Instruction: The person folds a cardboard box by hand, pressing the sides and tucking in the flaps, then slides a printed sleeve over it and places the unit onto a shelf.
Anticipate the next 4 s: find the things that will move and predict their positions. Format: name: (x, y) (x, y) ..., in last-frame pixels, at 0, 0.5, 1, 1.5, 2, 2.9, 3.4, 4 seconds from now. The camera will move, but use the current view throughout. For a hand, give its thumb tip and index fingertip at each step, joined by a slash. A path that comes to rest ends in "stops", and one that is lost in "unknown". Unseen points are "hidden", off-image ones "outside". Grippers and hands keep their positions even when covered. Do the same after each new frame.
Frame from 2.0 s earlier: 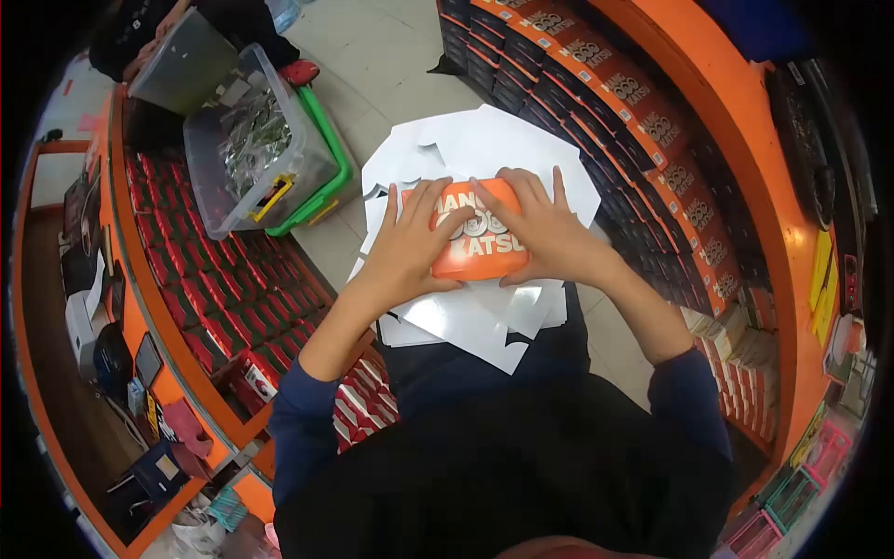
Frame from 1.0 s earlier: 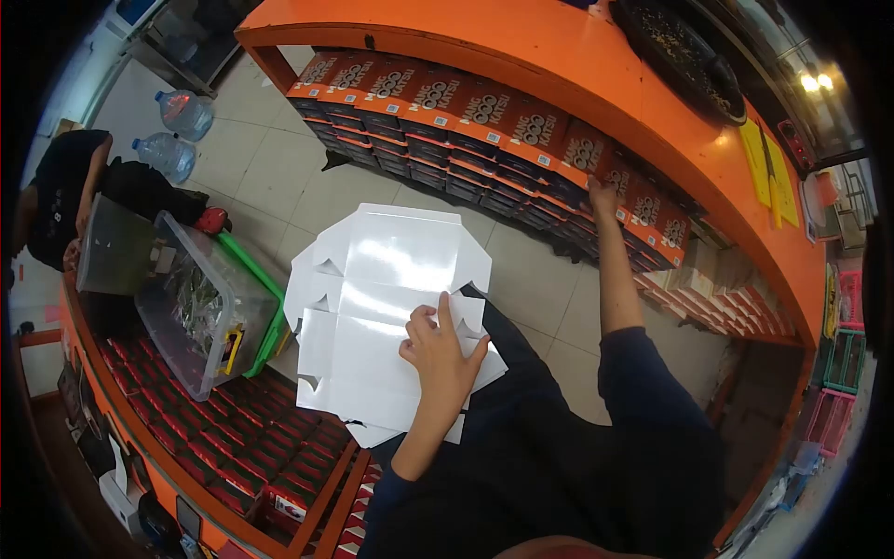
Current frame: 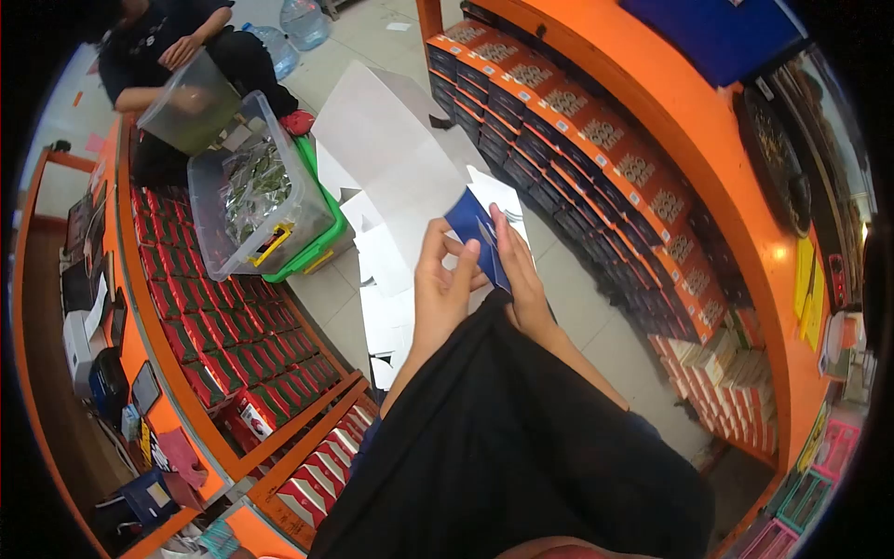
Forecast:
orange and blue cardboard box: (416, 196) (459, 175) (454, 229) (489, 197) (433, 229) (401, 200) (401, 223) (455, 253)
left hand: (478, 242)/(466, 224) (430, 259)/(426, 243) (432, 264)/(390, 200) (461, 294)/(428, 217) (429, 284)/(430, 272) (423, 241)/(404, 213) (444, 298)/(453, 273) (378, 234)/(374, 215)
right hand: (492, 280)/(501, 213) (551, 288)/(550, 194) (452, 276)/(439, 218) (531, 257)/(532, 190) (483, 282)/(476, 262) (433, 284)/(438, 243) (490, 307)/(549, 194) (520, 214)/(511, 175)

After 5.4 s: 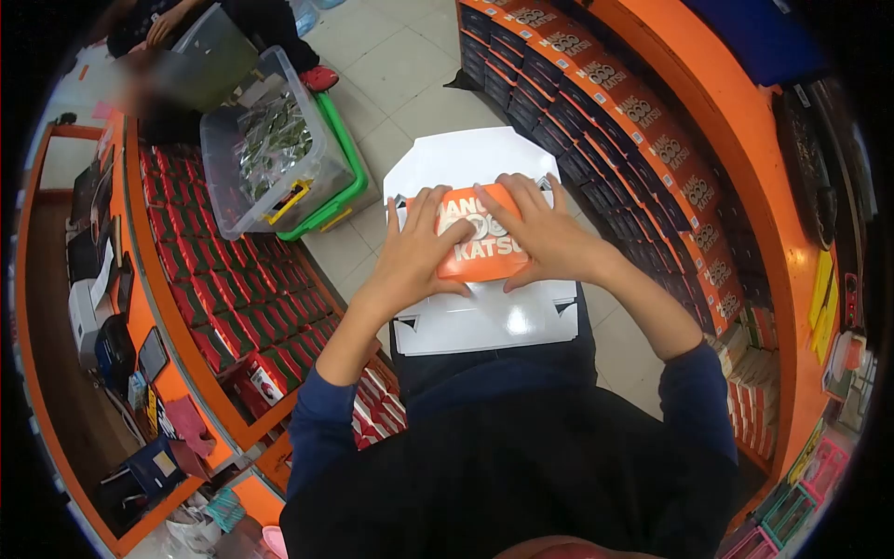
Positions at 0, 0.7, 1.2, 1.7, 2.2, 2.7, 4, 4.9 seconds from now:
orange and blue cardboard box: (478, 233) (672, 251) (718, 265) hidden hidden hidden hidden hidden
stack of flat white box blanks: (482, 296) (482, 296) (482, 296) (523, 239) (489, 247) (492, 256) (488, 238) (484, 244)
left hand: (460, 292)/(466, 234) (627, 305)/(643, 234) (589, 286)/(569, 234) (535, 270)/(529, 236) (431, 357)/(439, 307) (420, 361)/(443, 317) (442, 316)/(441, 306) (403, 260)/(401, 252)
right hand: (511, 287)/(481, 191) (680, 282)/(685, 278) (708, 248)/(705, 256) (641, 256)/(638, 241) (532, 343)/(521, 301) (561, 351)/(524, 309) (564, 333)/(548, 310) (549, 245)/(554, 229)

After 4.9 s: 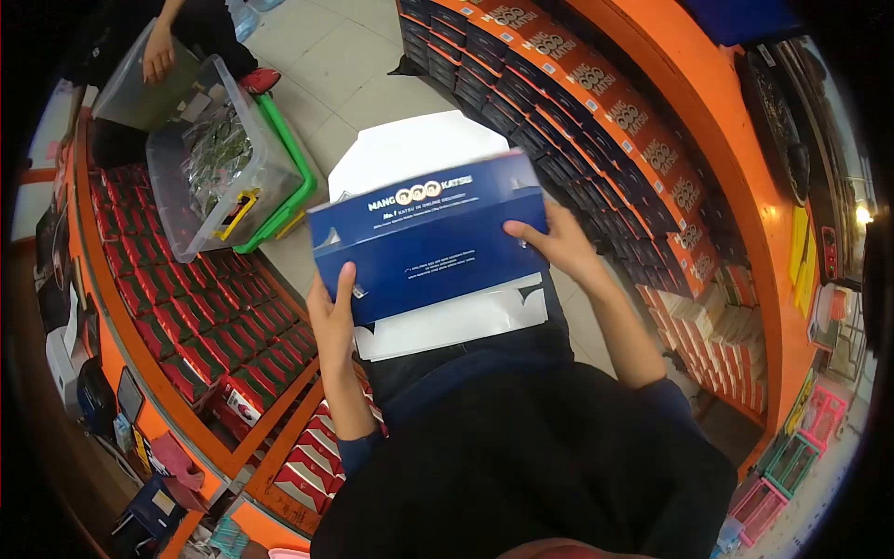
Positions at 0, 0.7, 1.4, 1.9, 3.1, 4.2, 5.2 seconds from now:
stack of flat white box blanks: (430, 238) (425, 220) (465, 324) (418, 222) (399, 125) (370, 162) (584, 271)
left hand: (351, 263)/(350, 254) (357, 259)/(346, 257) (394, 375)/(381, 342) (321, 324)/(311, 248) (326, 281)/(273, 238) (312, 190)/(331, 173) (620, 248)/(598, 253)
right hand: (506, 227)/(510, 210) (502, 233)/(527, 205) (567, 320)/(545, 308) (573, 197)/(516, 170) (499, 99)/(470, 97) (368, 237)/(319, 236) (638, 372)/(636, 298)

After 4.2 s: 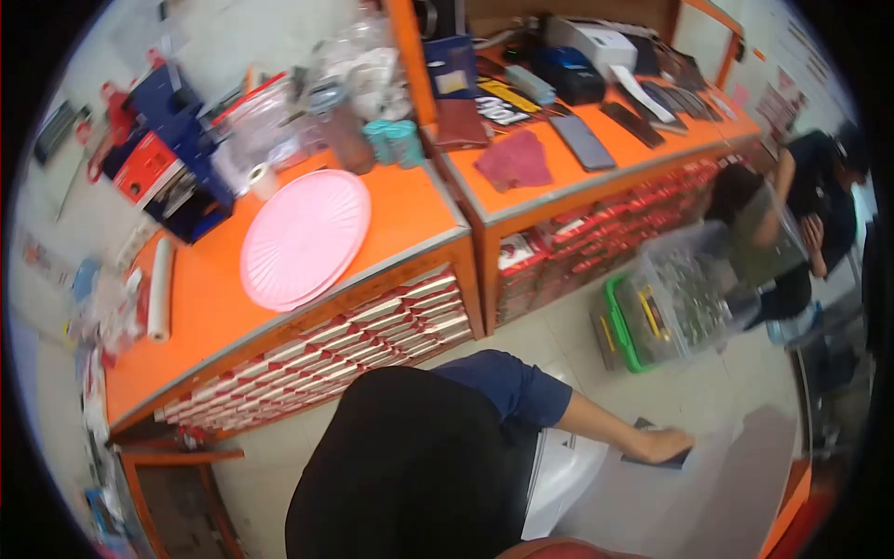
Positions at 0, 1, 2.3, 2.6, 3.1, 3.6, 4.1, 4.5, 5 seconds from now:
stack of flat white box blanks: (684, 489) outside outside (721, 557) (715, 529) (656, 538) outside (675, 558) (661, 551)
left hand: (686, 451)/(683, 457) outside (657, 498)/(660, 485) (670, 500)/(677, 492) (654, 457)/(674, 431) (660, 418)/(667, 422) (678, 515)/(678, 510) (672, 481)/(678, 476) (685, 460)/(690, 453)
right hand: (652, 482)/(662, 448) outside outside outside outside/(652, 556) outside/(650, 532) (656, 558)/(658, 550) outside/(664, 556) (660, 550)/(675, 542)

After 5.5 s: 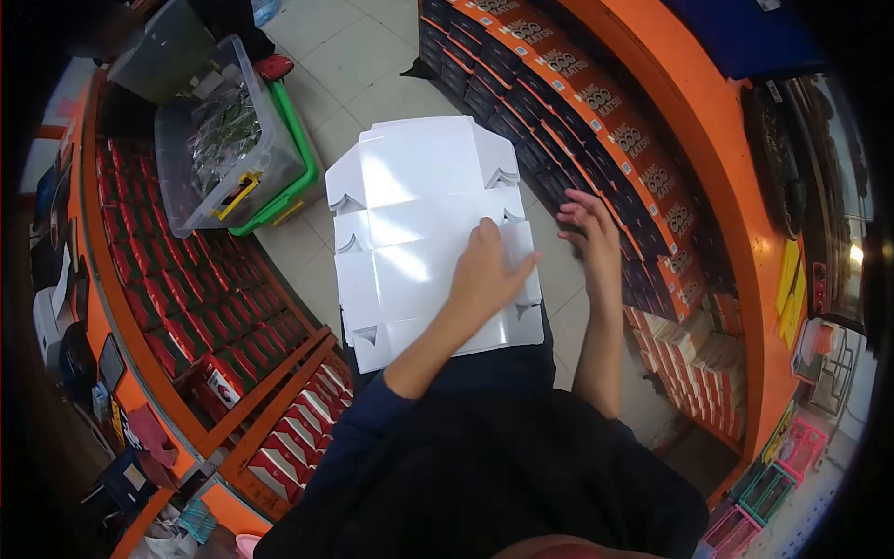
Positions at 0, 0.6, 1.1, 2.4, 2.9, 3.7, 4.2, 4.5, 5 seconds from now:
orange and blue cardboard box: (430, 240) (425, 177) (445, 171) (462, 202) (482, 224) (468, 217) (400, 187) (408, 204) (417, 212)
left hand: (530, 252)/(494, 240) (490, 243)/(483, 202) (530, 253)/(525, 242) (422, 256)/(388, 212) (435, 253)/(406, 218) (449, 258)/(399, 192) (420, 259)/(435, 200) (416, 280)/(422, 240) (444, 264)/(444, 251)
right hand: (580, 210)/(568, 195) (502, 288)/(512, 223) (521, 260)/(555, 194) (462, 244)/(465, 180) (482, 211)/(501, 174) (488, 283)/(486, 212) (492, 230)/(528, 159) (456, 301)/(450, 264) (479, 254)/(485, 238)

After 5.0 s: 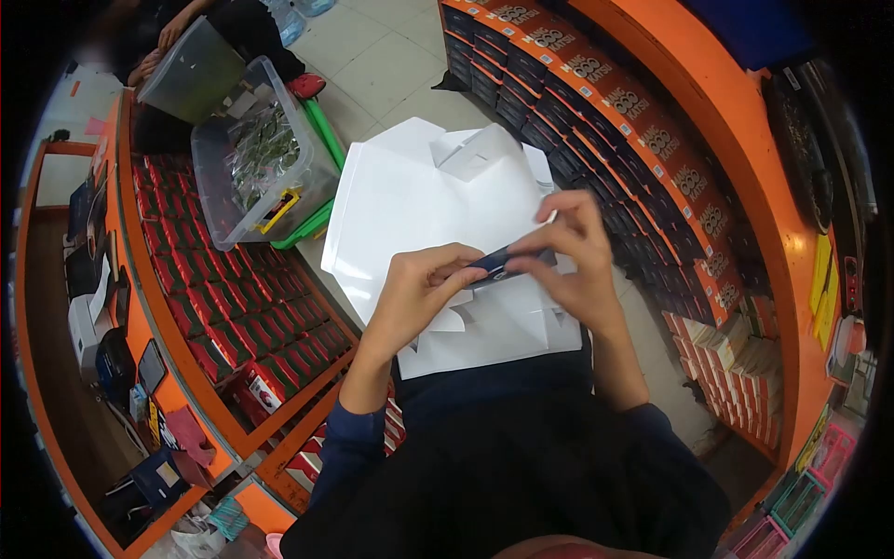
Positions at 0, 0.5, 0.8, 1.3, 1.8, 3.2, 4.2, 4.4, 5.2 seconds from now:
orange and blue cardboard box: (454, 224) (441, 215) (449, 196) (429, 171) (471, 243) (466, 248) (692, 290) (721, 298) hidden
flat white and blue box blank: (489, 328) (489, 328) (489, 328) (489, 328) (489, 328) (489, 328) (489, 328) (539, 250) (510, 188)
left hand: (481, 273)/(481, 261) (467, 274)/(470, 261) (460, 227)/(446, 188) (496, 272)/(502, 235) (387, 232)/(346, 183) (418, 282)/(415, 240) (627, 315)/(642, 252) (587, 267)/(570, 217) (492, 235)/(495, 226)
right hand: (515, 262)/(519, 247) (514, 256)/(488, 224) (474, 290)/(478, 301) (493, 314)/(599, 173) (531, 201)/(528, 169) (526, 251)/(529, 207) (696, 311)/(701, 314) (724, 309)/(727, 321) (592, 320)/(579, 268)

